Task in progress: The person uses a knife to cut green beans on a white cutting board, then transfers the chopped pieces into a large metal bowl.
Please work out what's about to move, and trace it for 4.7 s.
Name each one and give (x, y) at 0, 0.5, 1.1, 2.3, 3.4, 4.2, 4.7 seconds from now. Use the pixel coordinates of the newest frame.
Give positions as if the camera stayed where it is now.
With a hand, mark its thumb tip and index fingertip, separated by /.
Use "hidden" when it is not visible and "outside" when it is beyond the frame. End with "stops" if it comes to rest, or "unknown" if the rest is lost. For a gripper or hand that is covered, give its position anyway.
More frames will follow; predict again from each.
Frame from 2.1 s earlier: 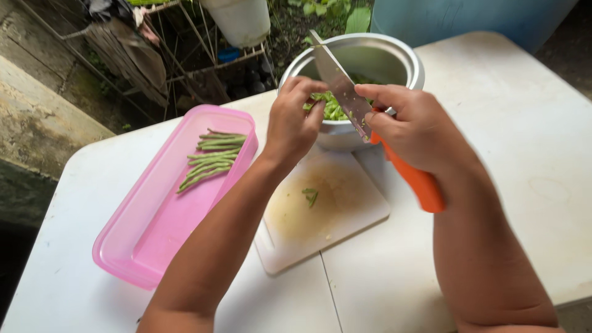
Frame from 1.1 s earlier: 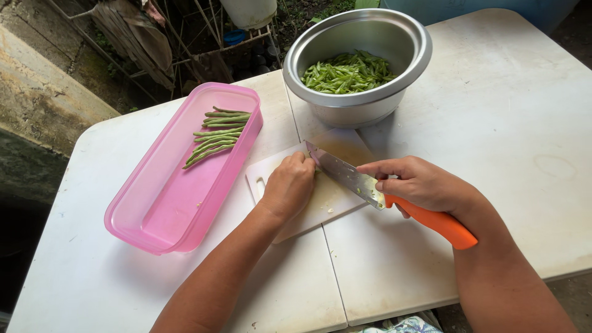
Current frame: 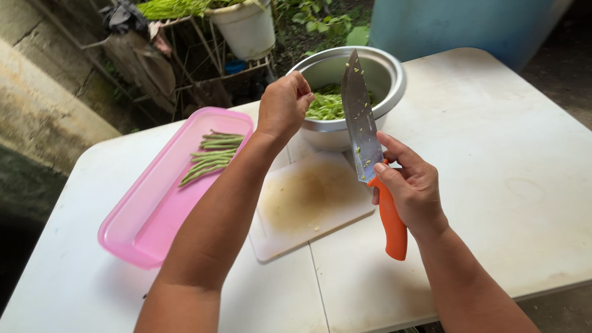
kitchen knife with orange handle: (370, 163) (284, 227) (278, 225) (303, 225) (291, 230) (304, 244) (294, 230)
green bean: hidden hidden hidden (272, 225) (279, 235) stops
left hand: (311, 97)/(305, 94) (215, 154)/(216, 151) (199, 177)/(203, 174) (272, 224)/(273, 204) (280, 237)/(275, 213) stops
right hand: (379, 168)/(375, 136) (292, 226)/(277, 199) (282, 224)/(271, 200) (302, 226)/(292, 201) (288, 233)/(281, 208) (304, 257)/(290, 225) (293, 234)/(283, 208)

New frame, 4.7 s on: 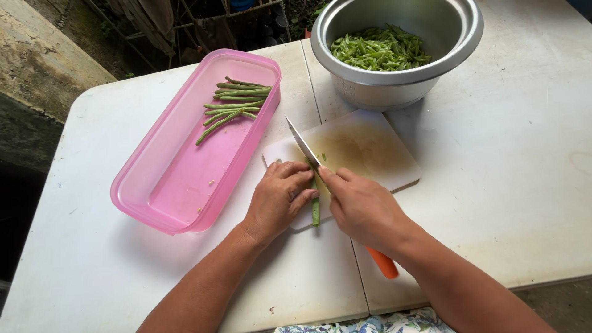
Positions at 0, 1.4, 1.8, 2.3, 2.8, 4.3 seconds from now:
kitchen knife with orange handle: (336, 192) (346, 203) (347, 213) (326, 187) (344, 213) (348, 225)
right hand: (335, 197)/(323, 167) (347, 211)/(333, 179) (348, 222)/(331, 186) (321, 187)/(314, 162) (346, 231)/(332, 191) (351, 240)/(334, 198)

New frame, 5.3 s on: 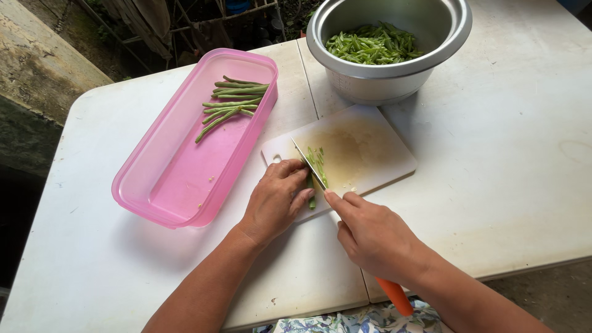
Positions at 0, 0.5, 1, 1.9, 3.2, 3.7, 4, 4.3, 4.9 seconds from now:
kitchen knife with orange handle: (343, 216) (345, 213) (324, 191) (344, 218) (346, 222) (322, 197) (339, 221) (338, 217) (315, 189)
left hand: (312, 192)/(309, 170) (312, 189)/(308, 172) (312, 190)/(309, 175) (312, 189)/(307, 177) (307, 202)/(308, 183) (306, 201)/(306, 183) (304, 196)/(305, 177) stops
right hand: (344, 227)/(329, 191) (347, 224)/(332, 191) (322, 198)/(312, 169) (346, 232)/(332, 196) (351, 237)/(331, 199) (323, 206)/(311, 174) (340, 232)/(325, 196) (342, 227)/(326, 195) (315, 194)/(302, 166)

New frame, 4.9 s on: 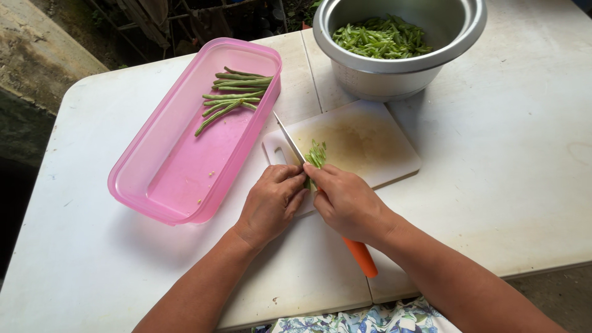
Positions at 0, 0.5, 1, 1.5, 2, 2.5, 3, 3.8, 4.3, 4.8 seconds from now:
kitchen knife with orange handle: (319, 187) (339, 208) (331, 206) (332, 209) (339, 223) (316, 185) (337, 211) (326, 216) (350, 190) (385, 183)
pile of thin green bean slices: (317, 156) (317, 156) (317, 156) (317, 156) (317, 156) (317, 156) (317, 156) (317, 156) (329, 160) (331, 156)
left hand: (304, 191)/(306, 175) (304, 189)/(304, 177) (304, 189)/(305, 179) (304, 187)/(300, 180) (303, 186)/(303, 178) (299, 189)/(301, 179) (301, 188)/(299, 182) (298, 190)/(299, 181) (305, 185)/(301, 183) (341, 178)/(318, 132)
right hand: (319, 192)/(306, 163) (344, 220)/(328, 185) (335, 216)/(319, 183) (337, 219)/(322, 186) (342, 236)/(324, 198) (318, 190)/(305, 162) (344, 222)/(326, 188) (328, 224)/(314, 191) (356, 198)/(337, 168) (394, 179)/(383, 153)

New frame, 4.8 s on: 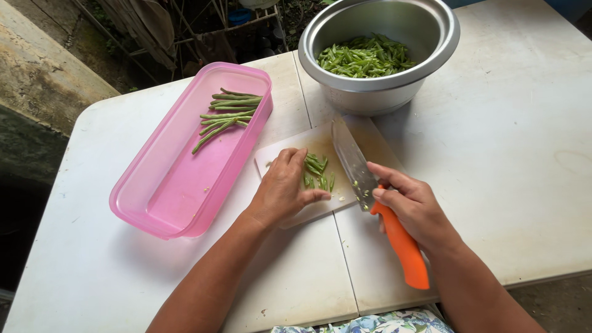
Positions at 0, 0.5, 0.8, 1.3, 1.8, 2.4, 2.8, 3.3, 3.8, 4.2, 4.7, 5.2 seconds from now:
kitchen knife with orange handle: (370, 196) (349, 216) (336, 219) (358, 133) (392, 86) (396, 88) (383, 135) (370, 135) (380, 109) (345, 133) (296, 178) (317, 154)
pile of thin green bean slices: (316, 172) (312, 174) (305, 172) (327, 60) (370, 48) hidden hidden hidden hidden hidden hidden hidden
green bean: (213, 133) (213, 133) (213, 133) (213, 133) (213, 133) (213, 133) (213, 133) (213, 133) (213, 133) (219, 129) (228, 123) (238, 116)
left hand: (328, 193)/(306, 149) (321, 194)/(308, 156) (309, 186)/(302, 159) (327, 78)/(321, 45) (354, 25)/(357, 4) (353, 42)/(350, 25) (352, 177)/(366, 172) (336, 138)/(341, 135) (314, 12)/(313, 4) (268, 41)/(272, 33) (207, 130)/(214, 129) (233, 125)/(238, 112)
right hand: (378, 192)/(368, 167) (357, 215)/(345, 189) (343, 217)/(330, 190) (368, 129)/(357, 97) (398, 79)/(397, 45) (403, 84)/(399, 49) (385, 129)/(363, 102) (371, 138)/(351, 106) (384, 108)/(379, 64) (350, 138)/(342, 95) (303, 182)/(283, 149) (319, 152)/(309, 120)

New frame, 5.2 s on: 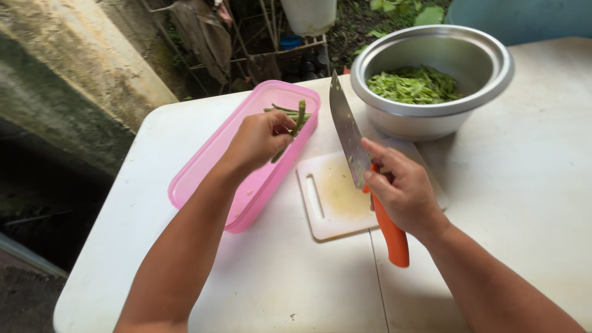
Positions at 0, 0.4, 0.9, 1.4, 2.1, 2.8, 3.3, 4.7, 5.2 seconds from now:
kitchen knife with orange handle: (364, 176) (387, 178) (387, 213) (387, 225) (384, 230) (368, 210) (381, 231) (386, 234) (371, 222)
green bean: (294, 132) (341, 192) (342, 204) (343, 205) (342, 207) (343, 208) (343, 207) stops
left hand: (286, 140)/(291, 128) (336, 198)/(340, 178) (344, 212)/(347, 190) (344, 212)/(347, 186) (343, 212)/(348, 190) (344, 212)/(347, 191) (344, 210)/(348, 190) stops
right hand: (367, 174)/(361, 144) (388, 172)/(375, 144) (391, 215)/(375, 186) (391, 234)/(376, 199) (385, 238)/(370, 202) (367, 214)/(358, 184) (383, 239)/(369, 203) (389, 241)/(377, 208) (371, 230)/(362, 197)

